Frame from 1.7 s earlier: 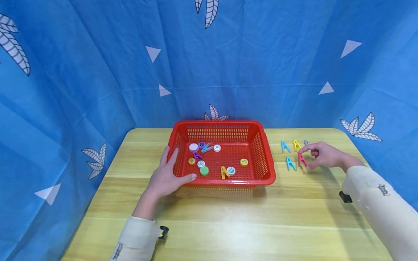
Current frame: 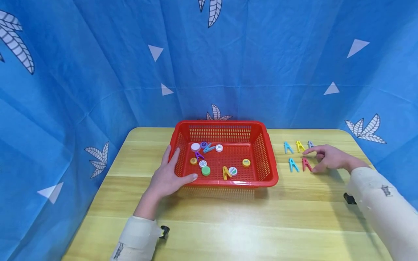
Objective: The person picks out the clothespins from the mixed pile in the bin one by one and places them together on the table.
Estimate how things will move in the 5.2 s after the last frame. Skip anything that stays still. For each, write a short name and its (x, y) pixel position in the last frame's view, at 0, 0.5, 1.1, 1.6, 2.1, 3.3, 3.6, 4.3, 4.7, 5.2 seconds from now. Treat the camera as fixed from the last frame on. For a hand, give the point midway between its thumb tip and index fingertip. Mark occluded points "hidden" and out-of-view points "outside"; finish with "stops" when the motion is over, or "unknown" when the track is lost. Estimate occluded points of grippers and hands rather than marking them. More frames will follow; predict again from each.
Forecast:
yellow clothespin: (226, 173) (226, 173) (226, 173) (226, 173) (226, 173) (226, 173) (226, 173) (225, 173) (216, 175) (216, 175)
right hand: (307, 162) (303, 153) (288, 146) (274, 143) (258, 146) (229, 157) (228, 161) (230, 171) (224, 168) (221, 170)

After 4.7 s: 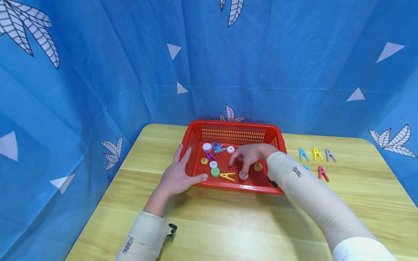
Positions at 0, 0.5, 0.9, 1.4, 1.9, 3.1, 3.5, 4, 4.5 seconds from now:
yellow clothespin: (227, 176) (227, 176) (227, 176) (227, 176) (228, 177) (227, 168) (230, 164) (238, 158) (247, 152)
right hand: (235, 170) (233, 172) (230, 172) (228, 175) (228, 176) (229, 168) (232, 163) (239, 158) (248, 153)

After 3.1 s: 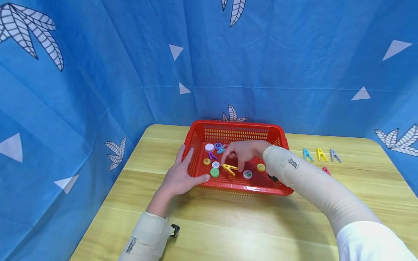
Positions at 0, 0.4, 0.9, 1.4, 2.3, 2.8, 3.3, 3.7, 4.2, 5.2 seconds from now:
yellow clothespin: (229, 169) (233, 164) (241, 158) (250, 152) (271, 148) (279, 148) (290, 147) (300, 149) (311, 152) (329, 164)
right hand: (231, 168) (234, 163) (241, 158) (250, 153) (271, 149) (279, 149) (290, 149) (300, 150) (309, 153) (329, 164)

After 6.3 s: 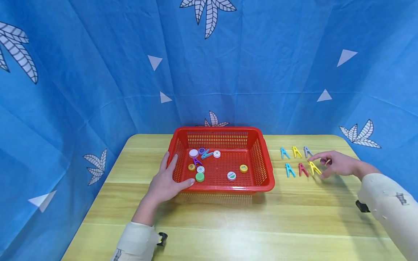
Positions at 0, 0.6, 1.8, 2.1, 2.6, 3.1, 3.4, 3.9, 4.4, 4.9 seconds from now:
right hand: (314, 169) (317, 170) (321, 169) (319, 162) (309, 154) (297, 144) (289, 139) (273, 133) (259, 132) (243, 136)

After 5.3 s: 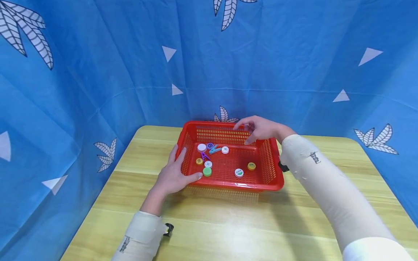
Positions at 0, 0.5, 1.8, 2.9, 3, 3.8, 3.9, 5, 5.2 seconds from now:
right hand: (240, 136) (228, 142) (214, 152) (208, 157) (207, 158) (206, 158) (207, 158) (211, 153) (212, 152)

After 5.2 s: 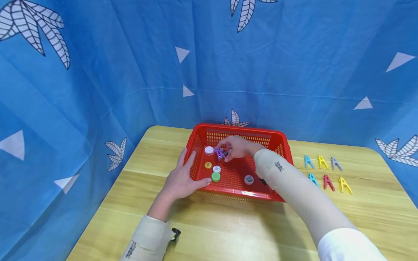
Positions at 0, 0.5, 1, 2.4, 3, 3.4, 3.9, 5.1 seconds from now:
purple clothespin: (220, 154) (226, 151) (233, 148) (255, 140) (268, 142) (277, 143) (290, 148) (313, 165)
right hand: (222, 154) (227, 151) (233, 148) (256, 142) (268, 144) (277, 145) (289, 149) (311, 166)

